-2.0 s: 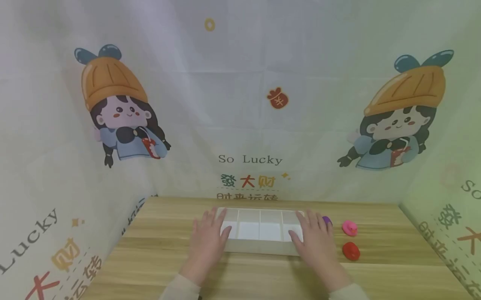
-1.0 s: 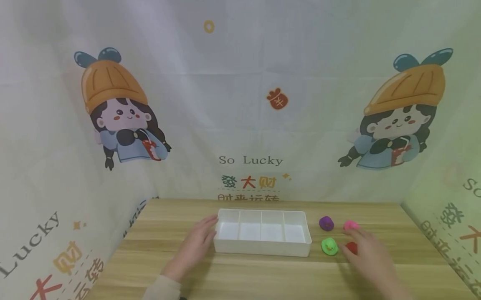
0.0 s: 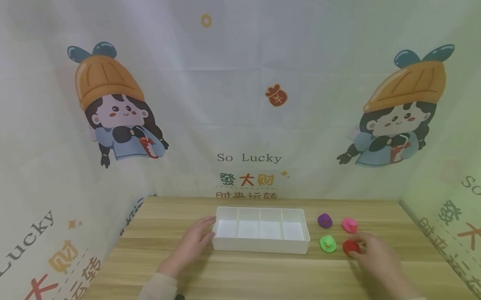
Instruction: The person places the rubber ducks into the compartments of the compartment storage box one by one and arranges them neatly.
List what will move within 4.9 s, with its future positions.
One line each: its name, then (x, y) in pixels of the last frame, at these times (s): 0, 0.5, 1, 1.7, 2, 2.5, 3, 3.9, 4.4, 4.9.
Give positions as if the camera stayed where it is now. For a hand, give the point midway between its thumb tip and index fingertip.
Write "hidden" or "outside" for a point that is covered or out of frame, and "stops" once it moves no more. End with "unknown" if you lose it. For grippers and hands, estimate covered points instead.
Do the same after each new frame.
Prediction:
red rubber duck: (351, 247) (351, 248) (351, 248) (344, 239) (335, 233) (327, 227) (312, 221) (290, 222) (279, 223) (270, 222)
right hand: (335, 239) (338, 240) (338, 240) (331, 231) (321, 227) (314, 220) (299, 215) (277, 215) (268, 216) (259, 216)

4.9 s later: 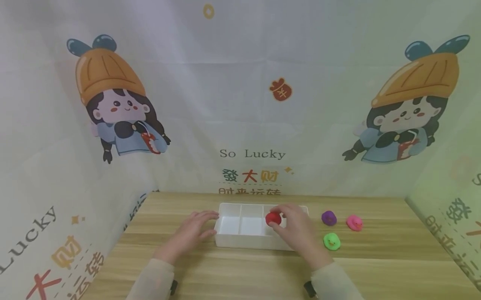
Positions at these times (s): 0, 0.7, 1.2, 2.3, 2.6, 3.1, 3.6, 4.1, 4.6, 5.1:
red rubber duck: (274, 219) (263, 219) (257, 218) (243, 216) (238, 215) (234, 215) (231, 216) (232, 219) (232, 222) (232, 224)
right hand: (263, 213) (252, 213) (246, 213) (233, 211) (230, 211) (226, 210) (223, 211) (224, 214) stops

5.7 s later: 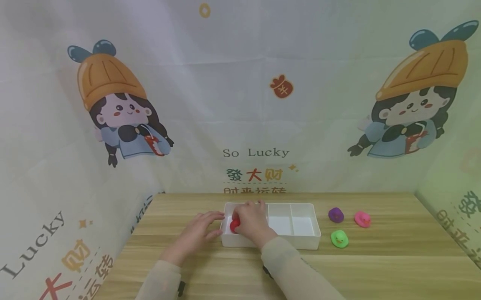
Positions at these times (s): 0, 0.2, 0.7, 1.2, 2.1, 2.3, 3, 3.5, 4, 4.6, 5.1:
right hand: (230, 219) (230, 219) (226, 215) (230, 207) (243, 206) (247, 207) (262, 212) (274, 215) (284, 215) (296, 214) (306, 215)

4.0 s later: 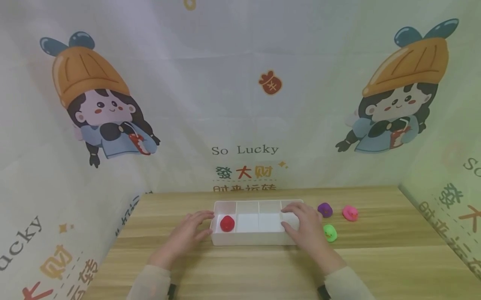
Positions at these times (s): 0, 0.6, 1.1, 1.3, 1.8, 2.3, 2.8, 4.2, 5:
right hand: (274, 212) (287, 211) (296, 211) (299, 211) (310, 211) (314, 214) (314, 223) (314, 225) (313, 220)

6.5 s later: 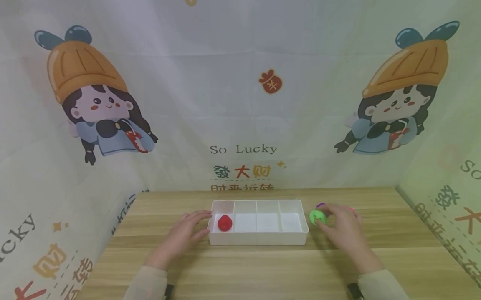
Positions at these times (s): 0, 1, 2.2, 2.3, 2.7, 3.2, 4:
green rubber duck: (318, 217) (307, 214) (289, 215) (287, 215) (283, 217) (277, 217) (269, 218)
right hand: (305, 210) (295, 207) (278, 209) (277, 209) (272, 210) (267, 210) (258, 211)

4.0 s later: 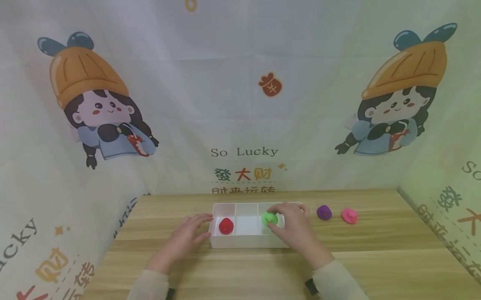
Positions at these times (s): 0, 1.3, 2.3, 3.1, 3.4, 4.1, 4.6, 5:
green rubber duck: (270, 220) (259, 221) (252, 221) (250, 220) (249, 220) (247, 221) stops
right hand: (259, 213) (250, 215) (243, 215) (241, 215) stops

